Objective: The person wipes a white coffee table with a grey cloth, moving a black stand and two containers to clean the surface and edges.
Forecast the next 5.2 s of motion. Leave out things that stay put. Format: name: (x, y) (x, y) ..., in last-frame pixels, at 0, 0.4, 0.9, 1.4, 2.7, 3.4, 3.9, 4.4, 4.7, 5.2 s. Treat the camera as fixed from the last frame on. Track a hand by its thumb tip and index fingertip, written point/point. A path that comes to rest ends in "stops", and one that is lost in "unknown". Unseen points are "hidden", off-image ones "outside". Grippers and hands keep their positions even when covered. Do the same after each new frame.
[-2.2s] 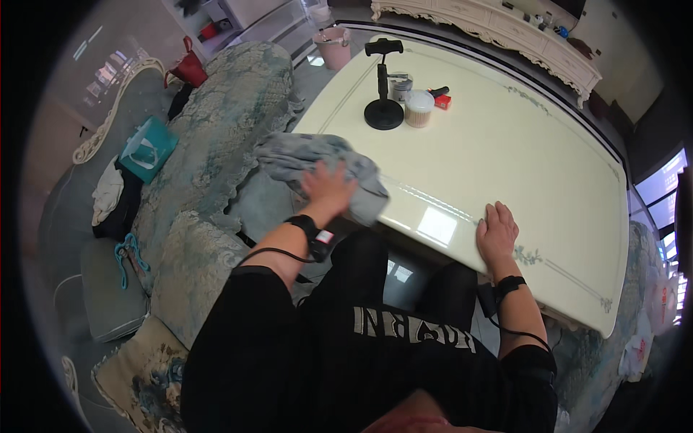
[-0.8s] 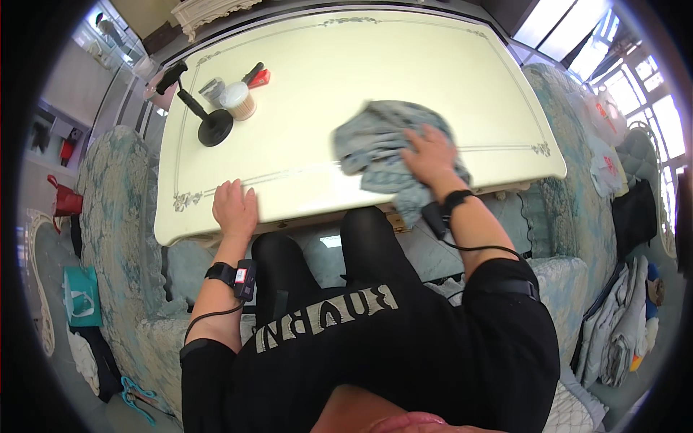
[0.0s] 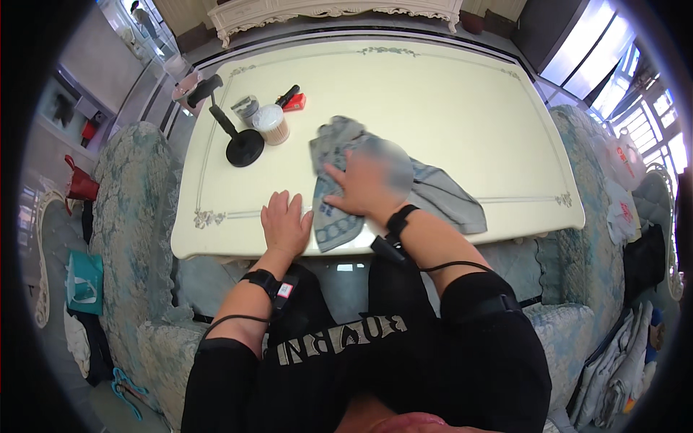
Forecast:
grey patterned cloth: (379, 186) (411, 156) (426, 175) (345, 99) (468, 183) (330, 208) (241, 247) (253, 214) (184, 221) (257, 251)
left hand: (309, 214)/(297, 194) (309, 216)/(297, 197) (309, 224)/(295, 202) (308, 252)/(292, 227) (308, 225)/(293, 209) (311, 260)/(320, 257) (213, 238)/(194, 227) (261, 222)/(249, 207) (193, 222)/(179, 217) (222, 250)/(228, 255)
right hand: (331, 196)/(333, 162) (411, 160)/(417, 141) (408, 186)/(410, 157) (324, 109)/(323, 90) (468, 189)/(477, 169) (329, 221)/(326, 205) (300, 202)/(296, 199) (358, 213)/(345, 195) (357, 215)/(344, 196) (355, 220)/(341, 200)

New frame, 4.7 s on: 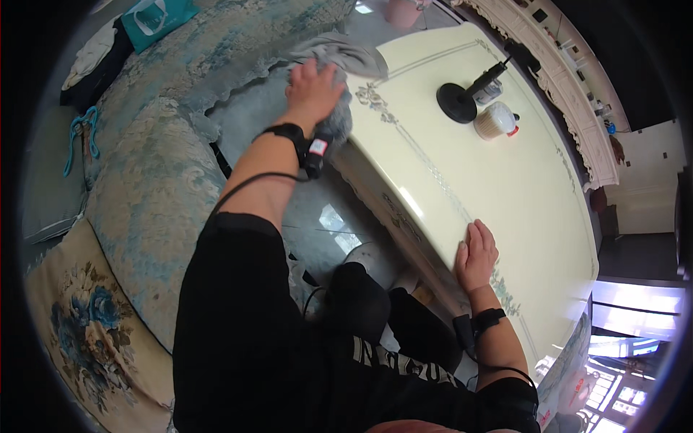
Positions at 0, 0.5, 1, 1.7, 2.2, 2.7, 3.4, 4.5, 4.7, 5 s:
grey patterned cloth: (334, 74) (343, 164) (330, 150) (383, 162) (372, 137) (505, 234) (514, 309) (519, 304) (543, 325) (541, 328)
left hand: (341, 85)/(333, 66) (320, 130)/(314, 138) (309, 121)/(311, 130) (380, 121)/(363, 89) (404, 141)/(399, 113) (460, 216)/(473, 197) (443, 204)/(445, 175) (457, 217)/(457, 193) stops
right hand: (463, 243)/(471, 222) (460, 245)/(469, 223) (465, 246)/(473, 224) (462, 242)/(471, 222) (454, 236)/(465, 215) (461, 247)/(486, 227) (516, 305)/(527, 299) (495, 306)/(507, 296) (521, 327)/(530, 322) (500, 321)/(502, 316)

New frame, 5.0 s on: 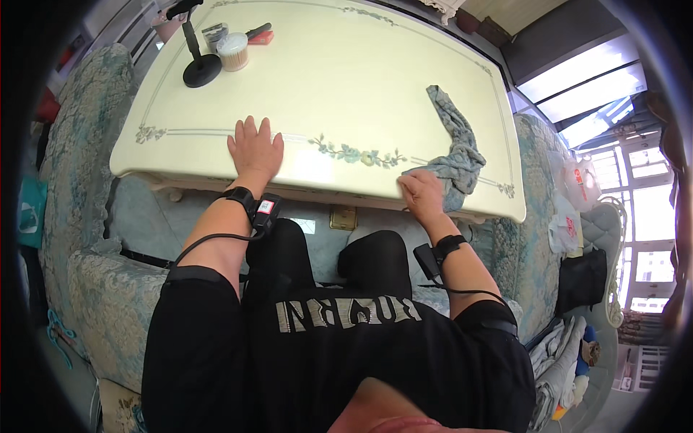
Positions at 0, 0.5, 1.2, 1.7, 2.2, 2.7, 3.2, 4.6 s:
grey patterned cloth: (458, 157) (458, 157) (448, 155) (439, 149) (387, 132) (373, 92) (469, 178) (476, 193)
left hand: (277, 135)/(263, 117) (278, 136)/(264, 119) (275, 138)/(262, 121) (275, 139)/(262, 120) (276, 144)/(264, 123) (262, 152)/(254, 129) (262, 147)/(256, 124) (251, 138)/(244, 119)
right hand: (406, 183)/(403, 178) (399, 179)/(396, 177) (410, 174)/(426, 157) (422, 166)/(431, 149) (357, 154)/(356, 134) (353, 87)/(359, 68) (466, 165)/(481, 157) (455, 215)/(454, 186)

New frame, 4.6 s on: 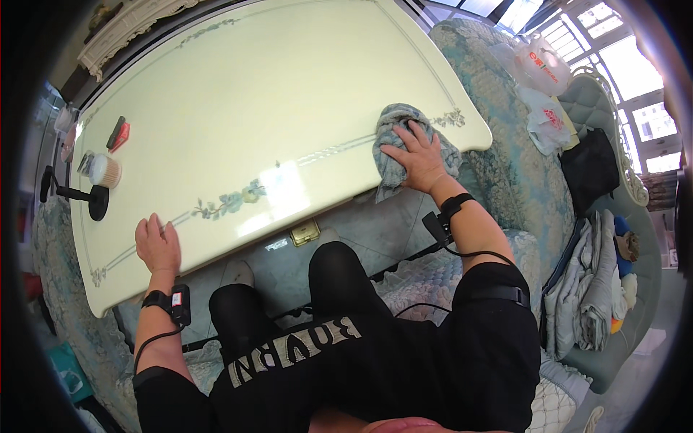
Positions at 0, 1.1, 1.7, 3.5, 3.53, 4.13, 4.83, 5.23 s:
grey patterned cloth: (409, 145) (480, 133) (452, 163) (379, 129) (380, 131) (388, 136) stops
left hand: (167, 224)/(152, 212) (154, 234)/(143, 220) (159, 230)/(147, 218) (181, 214)/(166, 206) stops
right hand: (403, 176)/(384, 147) (468, 160)/(470, 118) (450, 162)/(472, 143) (354, 149)/(351, 128) (358, 149)/(354, 130) (320, 179)/(308, 178) stops

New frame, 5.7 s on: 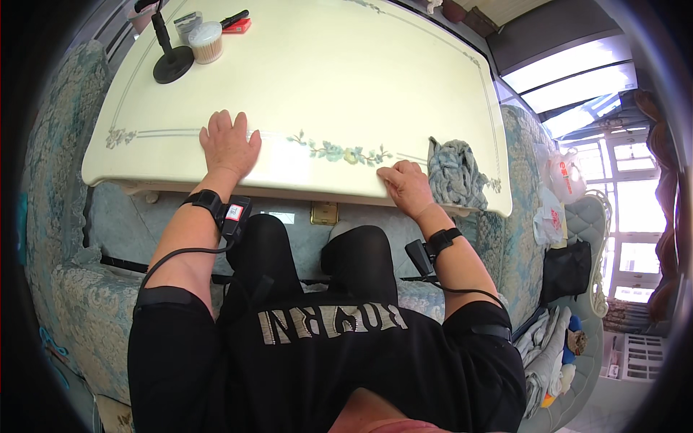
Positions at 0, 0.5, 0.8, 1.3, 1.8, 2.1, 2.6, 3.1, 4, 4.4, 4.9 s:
grey patterned cloth: (456, 173) (456, 173) (456, 173) (456, 173) (456, 173) (456, 173) (439, 168) (248, 145) (424, 169) (414, 165) (416, 168)
left hand: (253, 132)/(240, 117) (252, 132)/(240, 118) (253, 131)/(241, 117) (240, 136)/(238, 123) (289, 180)/(276, 145) (316, 198)/(315, 174) (210, 160)/(186, 129) (214, 147)/(194, 128) (202, 157)/(179, 127) (225, 156)/(211, 107) (294, 194)/(300, 125)
right hand: (388, 178)/(382, 172) (387, 179)/(382, 173) (389, 179)/(381, 169) (386, 189)/(380, 170) (378, 192)/(378, 166) (391, 191)/(392, 166) (423, 184)/(436, 166) (261, 194)/(244, 164) (427, 203)/(427, 178) (382, 203)/(392, 161) (413, 200)/(412, 175)

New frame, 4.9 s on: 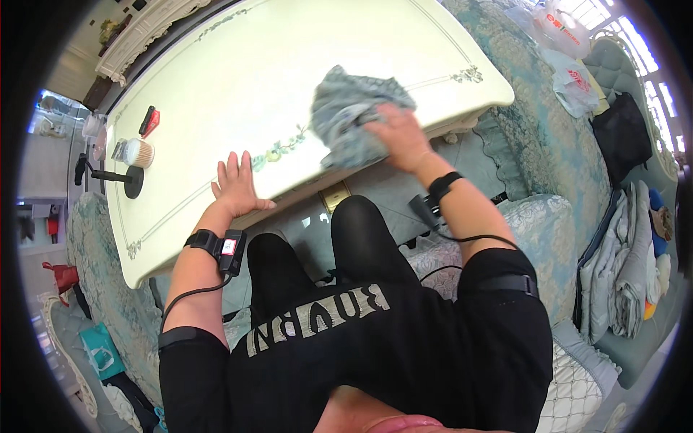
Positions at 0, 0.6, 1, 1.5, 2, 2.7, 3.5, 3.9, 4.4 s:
grey patterned cloth: (357, 116) (430, 106) (353, 141) (486, 102) (504, 91) (453, 143) (410, 148) (469, 126) (402, 158)
right hand: (388, 145)/(366, 123) (424, 130)/(426, 109) (361, 170)/(354, 144) (470, 112)/(494, 105) (501, 85)/(517, 94) (455, 132)/(450, 128) (405, 143)/(417, 133) (458, 118)/(469, 115) (387, 160)/(397, 149)

